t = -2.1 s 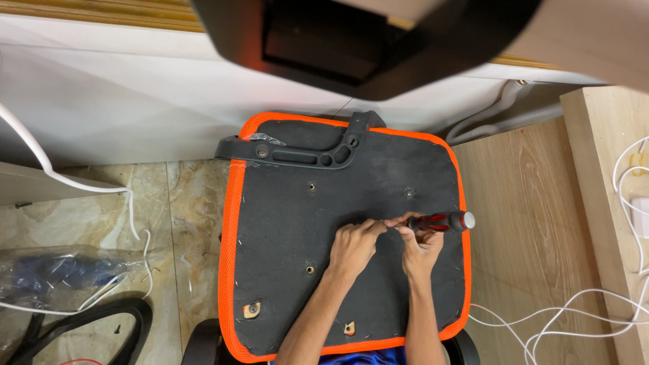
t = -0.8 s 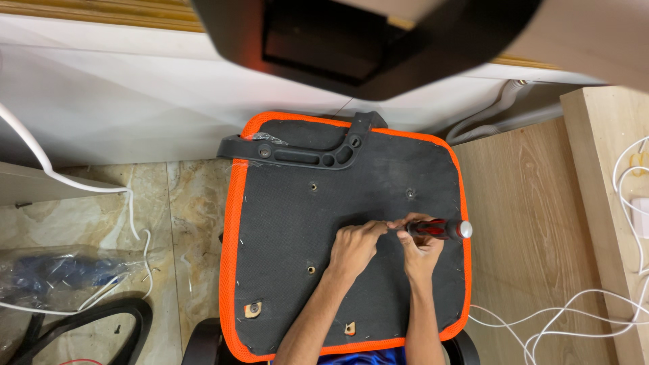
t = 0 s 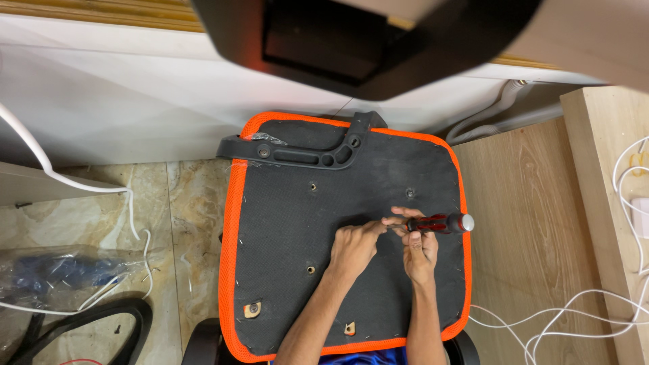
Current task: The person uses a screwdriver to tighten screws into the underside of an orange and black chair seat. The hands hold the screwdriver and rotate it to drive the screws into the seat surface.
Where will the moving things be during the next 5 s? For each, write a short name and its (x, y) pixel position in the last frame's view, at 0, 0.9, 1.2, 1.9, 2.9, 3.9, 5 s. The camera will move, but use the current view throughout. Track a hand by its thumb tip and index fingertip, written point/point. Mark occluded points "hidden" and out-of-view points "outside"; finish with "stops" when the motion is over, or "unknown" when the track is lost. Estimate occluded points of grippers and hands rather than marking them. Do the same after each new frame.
right hand: (414, 233)/(404, 214) (404, 232)/(403, 216) (403, 227)/(412, 214) (399, 227)/(410, 217) (401, 226)/(411, 216) (408, 229)/(405, 215) (415, 230)/(406, 212)

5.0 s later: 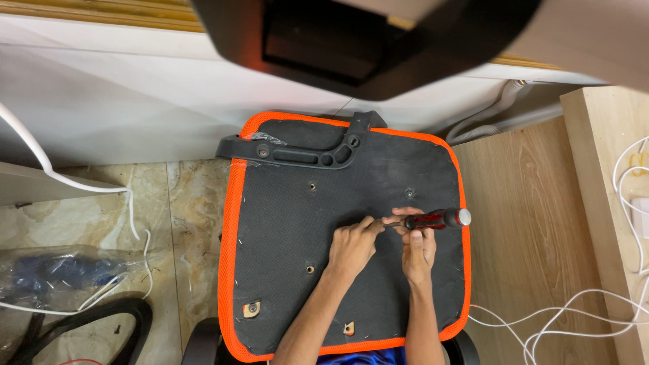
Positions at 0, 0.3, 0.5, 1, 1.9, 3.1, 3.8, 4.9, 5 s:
right hand: (414, 230)/(406, 213) (403, 228)/(409, 215) (413, 235)/(410, 215) (415, 236)/(405, 216) (408, 229)/(412, 213) (420, 233)/(418, 214) (410, 228)/(409, 215) (404, 220)/(413, 208) (404, 217)/(418, 210)

